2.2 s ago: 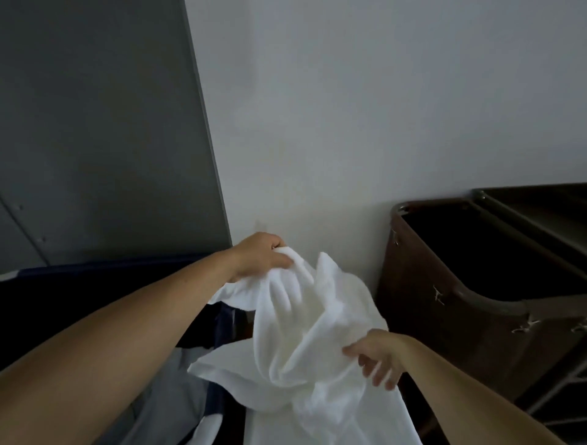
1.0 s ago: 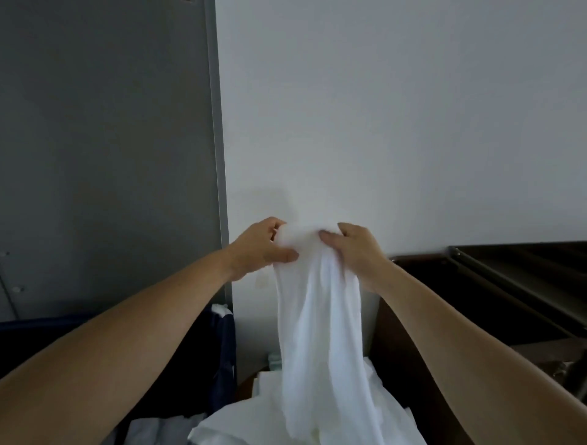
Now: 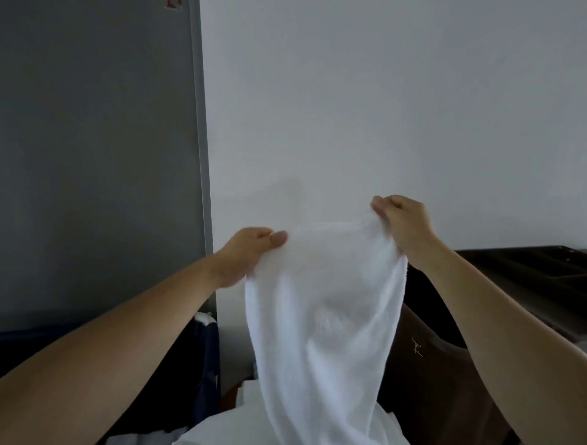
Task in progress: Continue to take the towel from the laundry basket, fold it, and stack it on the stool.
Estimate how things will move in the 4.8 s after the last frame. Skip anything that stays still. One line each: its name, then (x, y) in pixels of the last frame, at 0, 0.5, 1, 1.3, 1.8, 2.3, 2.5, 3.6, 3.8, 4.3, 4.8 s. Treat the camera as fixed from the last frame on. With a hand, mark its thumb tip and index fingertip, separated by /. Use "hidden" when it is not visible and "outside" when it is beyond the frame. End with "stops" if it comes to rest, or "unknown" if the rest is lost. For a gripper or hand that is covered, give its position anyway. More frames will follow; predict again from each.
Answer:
white towel: (323, 335) (352, 330) (317, 323) (324, 344) (329, 312) (320, 352) (344, 335) (321, 350) (308, 353) (339, 336) (340, 369)
left hand: (288, 233)/(280, 253) (330, 286)/(322, 292) (308, 163)/(300, 181) (326, 227)/(317, 245) (273, 247)/(277, 267) (319, 247)/(307, 258) (306, 307)/(305, 312) (315, 251)/(307, 264) (332, 253)/(325, 264) (284, 250)/(294, 258) (330, 249)/(328, 274)
right hand: (371, 203)/(376, 223) (346, 154)/(355, 181) (360, 240)/(363, 252) (331, 241)/(337, 256) (383, 150)/(392, 175) (338, 237)/(349, 253) (358, 176)/(368, 199) (361, 230)/(352, 222) (338, 255)/(330, 266) (387, 223)/(401, 238) (337, 243)/(337, 258)

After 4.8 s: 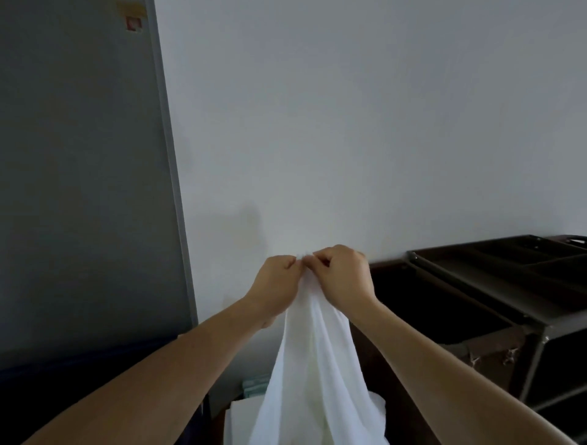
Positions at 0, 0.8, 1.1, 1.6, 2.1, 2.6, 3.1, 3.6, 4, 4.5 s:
white towel: (316, 381) (291, 369) (289, 284) (274, 305) (268, 323) (262, 334) (263, 333) (258, 288) (276, 262) (281, 279)
left hand: (300, 260)/(300, 284) (274, 225)/(278, 231) (289, 127)/(287, 148) (271, 146)/(265, 170) (266, 192)/(258, 209) (263, 199)/(262, 216) (265, 201)/(266, 219) (204, 129)/(209, 139) (182, 94)/(188, 106) (191, 109)/(194, 126)
right hand: (306, 253)/(307, 268) (285, 318)/(277, 289) (255, 332)/(258, 317) (284, 255)/(293, 228) (273, 233)/(277, 223) (269, 246)/(282, 242) (268, 247)/(271, 258) (298, 212)/(318, 237) (316, 146)/(339, 165) (347, 202)/(374, 214)

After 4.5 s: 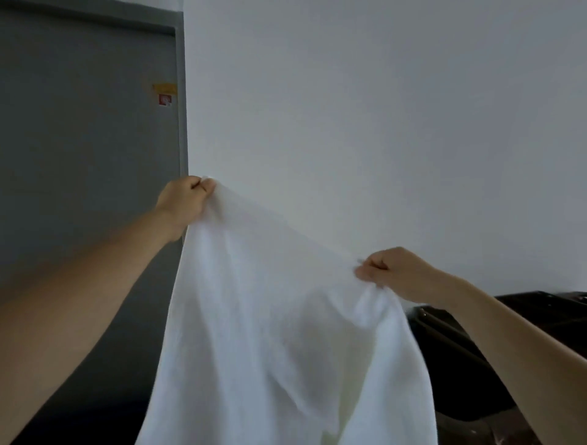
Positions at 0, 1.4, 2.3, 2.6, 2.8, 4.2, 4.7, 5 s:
white towel: (289, 344) (306, 393) (304, 405) (275, 403) (277, 411) (304, 438) outside outside
left hand: (212, 178)/(212, 192) (249, 257)/(246, 241) (300, 277)/(295, 285) (276, 246)/(269, 258) (270, 248)/(264, 261) (269, 310)/(259, 294) (322, 334)/(319, 337) (328, 352)/(324, 333)
right hand: (354, 266)/(381, 279) (371, 320)/(372, 324) (329, 334)/(333, 328) (306, 399)/(311, 393) (320, 434)/(332, 438) (369, 351)/(370, 349) (339, 342)/(331, 325) (332, 340)/(323, 351)

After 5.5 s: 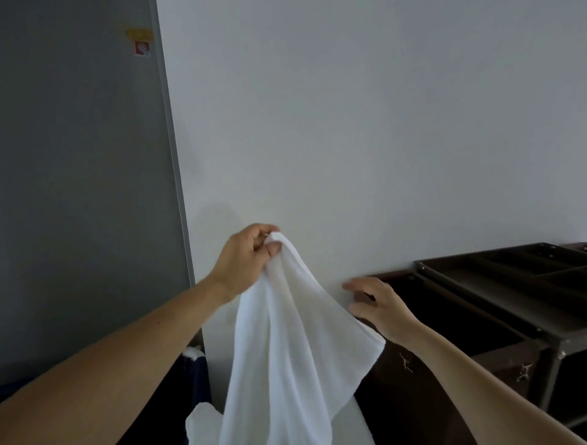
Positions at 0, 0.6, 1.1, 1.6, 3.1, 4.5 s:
white towel: (289, 353) (274, 323) (307, 256) (298, 257) (295, 289) outside
left hand: (276, 243)/(281, 231) (231, 190)/(229, 178) (177, 155)/(180, 161) (172, 150)/(179, 158) (209, 177)/(211, 180) outside
right hand: (350, 309)/(341, 289) (364, 310)/(374, 317) (365, 124)/(381, 132) (362, 104)/(372, 102) (359, 169)/(367, 164) outside

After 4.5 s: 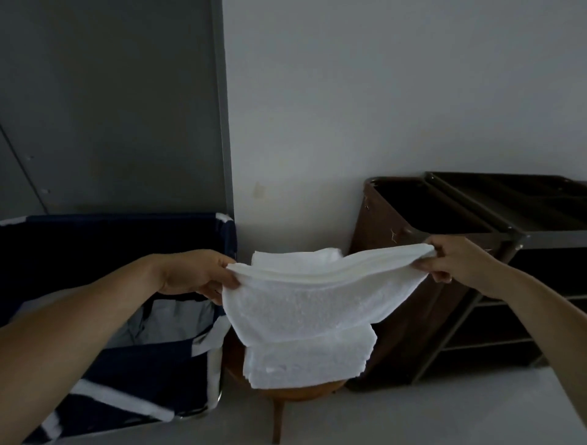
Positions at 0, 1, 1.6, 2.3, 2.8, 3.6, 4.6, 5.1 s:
white towel: (316, 298) (305, 321) (306, 324) (306, 327) (307, 322) (306, 320) (306, 312) (305, 301)
left hand: (239, 285)/(250, 285) (262, 283)/(264, 284) (263, 283)/(263, 284) (264, 281)/(263, 282) (265, 280)/(263, 280) (263, 273)/(264, 277) (269, 294)/(245, 296) (269, 313)/(250, 321)
right hand: (411, 266)/(414, 262) (341, 279)/(345, 284) (340, 253)/(342, 256) (338, 256)/(340, 255) (337, 245)/(334, 244) (342, 271)/(344, 276) (346, 280)/(356, 286) (353, 293)/(366, 304)

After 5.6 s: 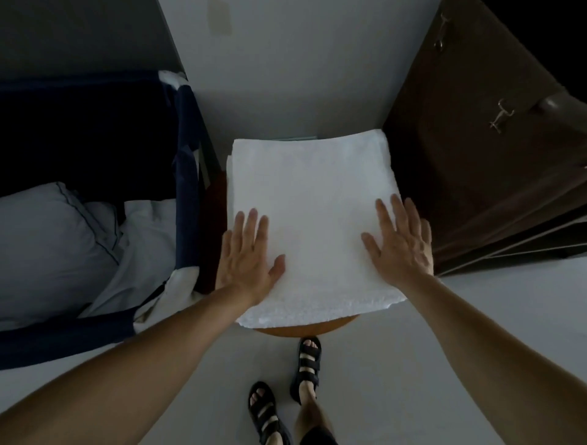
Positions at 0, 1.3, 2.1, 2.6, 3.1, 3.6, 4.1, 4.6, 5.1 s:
white towel: (142, 257) (142, 257) (142, 257) (137, 235) (51, 209) outside outside hidden outside
left hand: (282, 252)/(259, 213) (37, 217)/(18, 197) (132, 270)/(129, 257) (116, 267)/(113, 241) (45, 218)/(48, 208) outside outside (12, 89)/(25, 69) unknown
right hand: (365, 232)/(383, 201) (86, 206)/(98, 170) (161, 273)/(179, 244) (137, 246)/(148, 238) (48, 178)/(62, 172) outside unknown

